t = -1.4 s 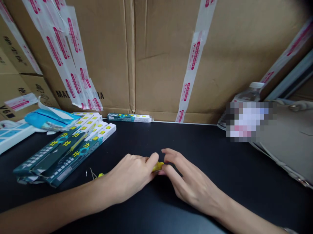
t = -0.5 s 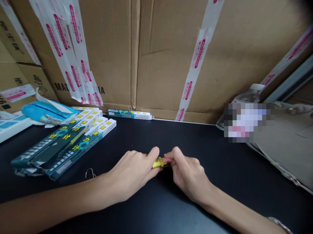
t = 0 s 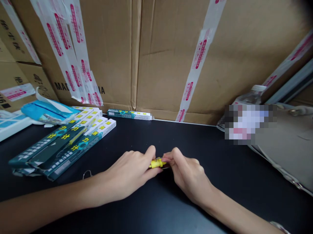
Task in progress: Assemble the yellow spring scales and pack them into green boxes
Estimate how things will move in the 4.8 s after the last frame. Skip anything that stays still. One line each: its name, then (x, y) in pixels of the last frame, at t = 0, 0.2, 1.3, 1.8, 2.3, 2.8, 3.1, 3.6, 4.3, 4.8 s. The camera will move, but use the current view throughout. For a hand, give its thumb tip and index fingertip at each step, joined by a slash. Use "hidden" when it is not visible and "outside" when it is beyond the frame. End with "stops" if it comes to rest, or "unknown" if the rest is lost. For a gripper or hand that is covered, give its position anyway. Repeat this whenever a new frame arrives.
left hand: (158, 168)/(152, 167) (160, 167)/(153, 165) (154, 167)/(150, 168) (154, 167)/(151, 170) (153, 166)/(149, 169) (153, 166)/(150, 168) (157, 166)/(152, 171) (157, 170)/(151, 178) (159, 165)/(149, 176) (161, 167)/(153, 175)
right hand: (172, 159)/(168, 166) (172, 159)/(166, 165) (171, 161)/(164, 165) (172, 159)/(166, 168) (173, 156)/(165, 163) (173, 156)/(165, 162) (171, 155)/(167, 164) (168, 159)/(165, 168) (164, 154)/(161, 159) (156, 161)/(154, 160)

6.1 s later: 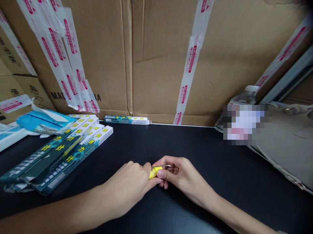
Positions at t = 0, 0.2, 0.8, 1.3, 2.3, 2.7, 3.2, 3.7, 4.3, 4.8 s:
left hand: (155, 180)/(152, 183) (154, 181)/(151, 184) (145, 175)/(144, 176) (149, 177)/(145, 177) (152, 177)/(148, 175) (152, 176)/(147, 175) (151, 176)/(147, 177) (146, 175)/(144, 179) (144, 176)/(145, 180) (152, 180)/(145, 176)
right hand: (153, 171)/(152, 173) (154, 173)/(154, 174) (156, 176)/(153, 165) (163, 170)/(155, 171) (165, 173)/(159, 174) (166, 167)/(159, 174) (164, 168)/(161, 176) (156, 174)/(167, 182) (155, 179)/(178, 192) (156, 179)/(174, 191)

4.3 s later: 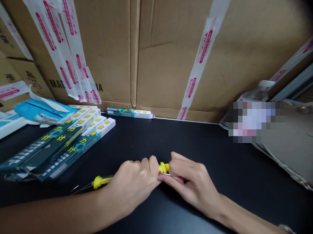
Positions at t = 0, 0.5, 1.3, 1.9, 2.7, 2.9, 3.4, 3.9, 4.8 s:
yellow spring scale: (161, 168) (158, 166) (158, 163) (158, 163) (156, 165) (155, 164) (155, 159) (153, 156) (159, 160)
left hand: (147, 169)/(148, 174) (155, 174)/(148, 170) (156, 171)/(152, 164) (157, 169)/(156, 162) (160, 172)/(152, 169) (156, 172)/(152, 164) (154, 161)/(157, 158) (151, 157)/(154, 159) (161, 166)/(157, 166)
right hand: (160, 173)/(185, 187) (161, 173)/(180, 186) (169, 159)/(163, 161) (166, 155)/(162, 160) (167, 158)/(160, 162) (165, 156)/(160, 162) (167, 148)/(162, 155) (160, 162)/(157, 154) (169, 162)/(158, 157)

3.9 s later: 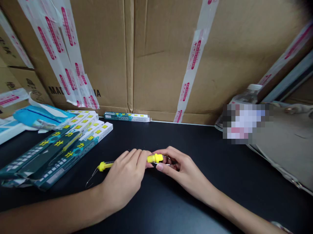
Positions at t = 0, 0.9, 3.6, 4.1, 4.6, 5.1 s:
yellow spring scale: (149, 159) (154, 163) (139, 125) (139, 126) (142, 126) (150, 144)
left hand: (147, 160)/(150, 162) (156, 169)/(153, 169) (136, 132)/(141, 139) (136, 132)/(141, 139) (134, 137)/(137, 141) (139, 151)/(140, 148)
right hand: (155, 164)/(153, 157) (165, 164)/(154, 160) unknown

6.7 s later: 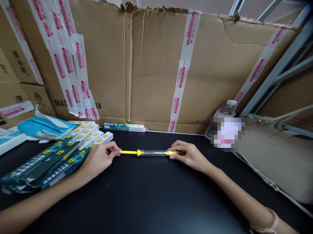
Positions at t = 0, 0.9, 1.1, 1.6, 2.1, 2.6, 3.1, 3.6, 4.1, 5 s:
yellow spring scale: (149, 153) (145, 151) (145, 151) (145, 151) (145, 151) (145, 151) (147, 153) (169, 130) (184, 123) (165, 140)
long green and white box: (125, 127) (125, 127) (125, 127) (125, 127) (125, 127) (125, 127) (120, 127) (122, 133) (142, 150) (86, 175)
left hand: (121, 151)/(121, 155) (130, 162)/(126, 142) (130, 163)/(127, 140) (129, 178)/(120, 191) (133, 175)/(122, 187) (135, 132)/(140, 132) (142, 132)/(145, 125) (145, 144)/(149, 138) (169, 165)/(193, 166) (137, 158)/(139, 151)
right hand: (168, 156)/(165, 153) (170, 143)/(165, 145) (170, 148)/(166, 138) (159, 172)/(171, 182) (152, 177)/(170, 183) (152, 159)/(154, 157) (156, 155)/(153, 152) (178, 137)/(173, 134) (194, 132)/(189, 129) (179, 142)/(173, 140)

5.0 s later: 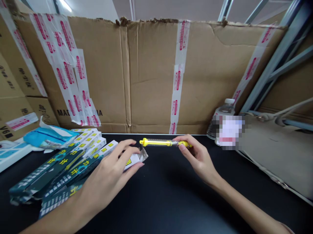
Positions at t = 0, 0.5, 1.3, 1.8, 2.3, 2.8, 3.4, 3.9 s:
yellow spring scale: (165, 143) (171, 140) (162, 156) (158, 168) (152, 163) (154, 160) (151, 161) (152, 167)
long green and white box: (90, 182) (92, 184) (95, 185) (99, 186) (97, 183) (96, 183) (92, 187) (95, 186)
left hand: (139, 163)/(141, 156) (136, 164)/(147, 163) (139, 172)/(151, 174) (145, 177)/(155, 178) (141, 175)/(151, 175) (139, 173)/(149, 174) (140, 172)/(145, 172) (140, 175)/(147, 174)
right hand: (180, 144)/(174, 142) (184, 142)/(179, 139) (176, 152)/(170, 151) (155, 179)/(159, 163) (162, 168)/(162, 152) (167, 162)/(167, 141) (172, 158)/(175, 147) (164, 171)/(162, 155)

